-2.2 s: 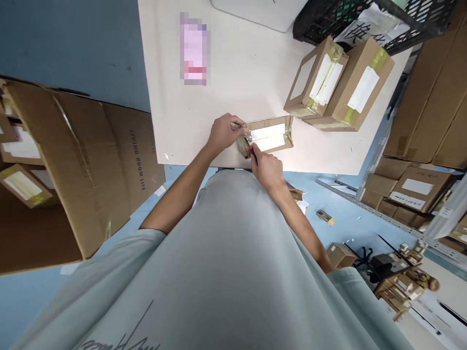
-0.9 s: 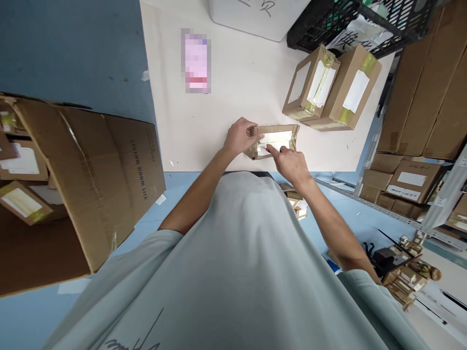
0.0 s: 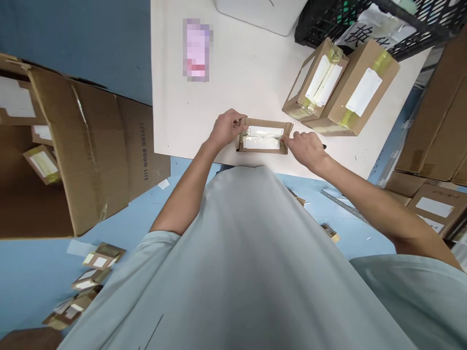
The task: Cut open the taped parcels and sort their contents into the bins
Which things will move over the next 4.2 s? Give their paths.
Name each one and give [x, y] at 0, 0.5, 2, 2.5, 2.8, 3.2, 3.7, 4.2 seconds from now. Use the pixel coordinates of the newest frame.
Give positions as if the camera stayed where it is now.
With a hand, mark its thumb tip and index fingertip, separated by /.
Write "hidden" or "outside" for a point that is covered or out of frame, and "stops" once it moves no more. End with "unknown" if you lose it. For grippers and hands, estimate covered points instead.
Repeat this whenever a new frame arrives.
small cardboard parcel with white padding: [263, 137] [264, 138] [268, 143] [270, 144] [267, 145] [266, 141] stops
red and black utility knife: [306, 143] [319, 144] [300, 162] [309, 156] [303, 149] [306, 155] [309, 164] [309, 164]
left hand: [246, 126]/[247, 121] [247, 127]/[248, 116] [284, 145]/[284, 131] [274, 142]/[275, 124] [251, 145]/[254, 125] [249, 137]/[255, 124] [248, 137]/[255, 123] [249, 138]/[248, 114]
right hand: [287, 145]/[285, 136] [301, 146]/[292, 138] [289, 168]/[286, 160] [302, 158]/[307, 152] [299, 150]/[302, 142] [283, 142]/[281, 128] [280, 144]/[280, 136] [287, 134]/[283, 130]

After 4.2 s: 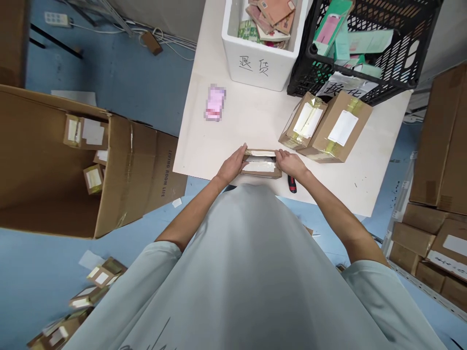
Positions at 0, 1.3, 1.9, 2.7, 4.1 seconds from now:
small cardboard parcel with white padding: [261, 163] [258, 161] [256, 165] [250, 167] [254, 165]
left hand: [247, 162]/[246, 143] [243, 175]/[247, 179] [249, 166]/[251, 156] [229, 159]/[239, 155] [270, 168]/[272, 168]
right hand: [280, 159]/[277, 156] [287, 144]/[287, 144] [259, 174]/[261, 176] [263, 176]/[264, 172] [277, 176]/[274, 168]

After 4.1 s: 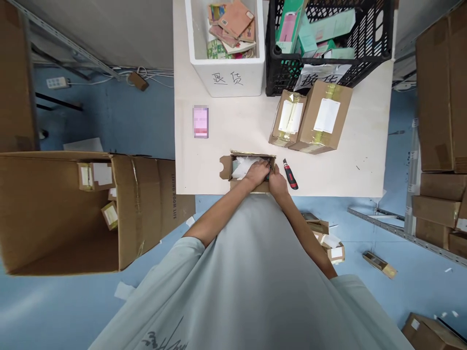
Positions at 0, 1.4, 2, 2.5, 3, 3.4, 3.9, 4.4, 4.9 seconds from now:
small cardboard parcel with white padding: [249, 171] [240, 172] stops
green product box: hidden [259, 168] [256, 165] [250, 141] [255, 134] [261, 133] [259, 125] [268, 131] [276, 137]
left hand: [265, 170]/[267, 170] [248, 176]/[253, 166] [239, 175]/[242, 161] [223, 142]/[214, 122] [211, 77]/[218, 93] [230, 72]/[239, 77] [254, 81]/[242, 70] [281, 87]/[273, 79] [312, 52]/[303, 60]
right hand: [274, 177]/[269, 169] [268, 166]/[264, 166] [267, 170]/[263, 158] [246, 170]/[258, 139] [255, 163]/[265, 146] [280, 152]/[271, 151] [269, 161]/[289, 132] [286, 153]/[291, 137] [314, 145]/[299, 146]

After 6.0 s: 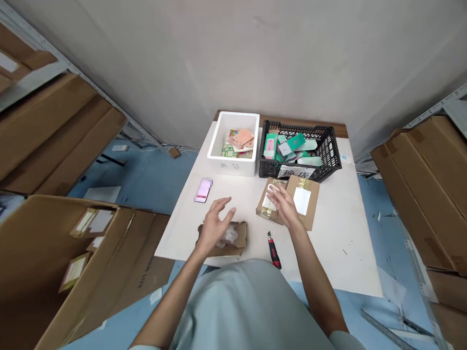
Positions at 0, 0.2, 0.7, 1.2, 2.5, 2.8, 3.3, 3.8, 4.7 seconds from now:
small cardboard parcel with white padding: [226, 238] [226, 238] [227, 237] [269, 301] hidden hidden hidden hidden hidden
small parcel with yellow tape: [269, 199] [269, 199] [269, 199] [269, 199] [269, 199] [269, 199] [271, 198] [249, 213] [231, 245]
left hand: [234, 207]/[233, 198] [196, 220]/[196, 217] [202, 235]/[212, 237] [254, 282]/[261, 275] [264, 234]/[267, 233] [263, 222]/[264, 220] [270, 209]/[267, 216] [241, 220]/[238, 227] [203, 253]/[209, 241]
right hand: [273, 188]/[273, 183] [253, 229]/[255, 225] [237, 245]/[237, 247] outside/[273, 334] [309, 237]/[308, 232] [290, 210]/[288, 205] [276, 194]/[275, 190] [259, 200]/[260, 200] [245, 259]/[247, 245]

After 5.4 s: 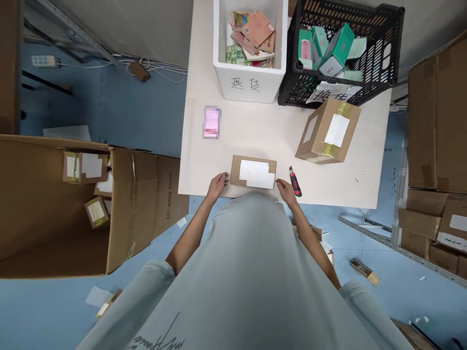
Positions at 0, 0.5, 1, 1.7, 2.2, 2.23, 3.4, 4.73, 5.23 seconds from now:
small parcel with yellow tape: [253, 173] [256, 168] [260, 172] [275, 175] [262, 175] [261, 175] [264, 181] [263, 170] [265, 172]
large parcel with yellow tape: [330, 132] [330, 132] [330, 132] [330, 132] [330, 132] [330, 132] [330, 132] [307, 127] [310, 124]
left hand: [226, 176]/[230, 173] [233, 178]/[233, 172] [238, 176]/[234, 170] [270, 196]/[269, 177] [248, 188]/[244, 176] [246, 187]/[242, 176] [240, 191]/[240, 189] [295, 153]/[293, 145] [244, 170]/[238, 161]
right hand: [276, 182]/[274, 180] [275, 181]/[274, 176] [279, 177]/[279, 173] [293, 180]/[293, 173] [279, 182]/[281, 172] [278, 183]/[279, 173] [282, 190]/[283, 193] [320, 146]/[318, 141] [290, 184]/[295, 177]

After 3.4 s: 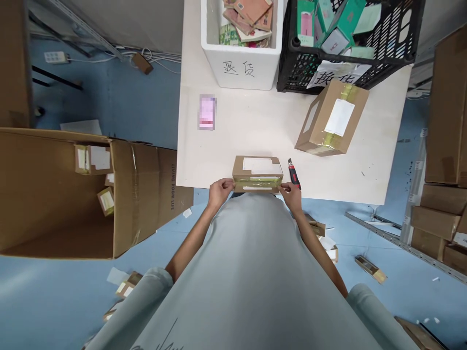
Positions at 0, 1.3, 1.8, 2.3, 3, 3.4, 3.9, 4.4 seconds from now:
red and black utility knife: [293, 174] [293, 174] [293, 171] [292, 168] [248, 171] [237, 167] [235, 168] [256, 169]
small parcel with yellow tape: [258, 174] [256, 162] [259, 164] [258, 164] [243, 168] [241, 168] [244, 167] [246, 166]
large parcel with yellow tape: [333, 119] [309, 115] [310, 112] stops
left hand: [234, 183]/[234, 182] [292, 144]/[290, 135] [237, 162]/[231, 153] [237, 167]/[236, 160] [226, 172]/[229, 164] stops
right hand: [278, 184]/[279, 187] [320, 136]/[318, 131] [289, 177]/[295, 170] [288, 172]/[286, 166] [246, 171]/[251, 168] [236, 170]/[244, 166] [240, 168]/[241, 166] [257, 168]/[257, 169]

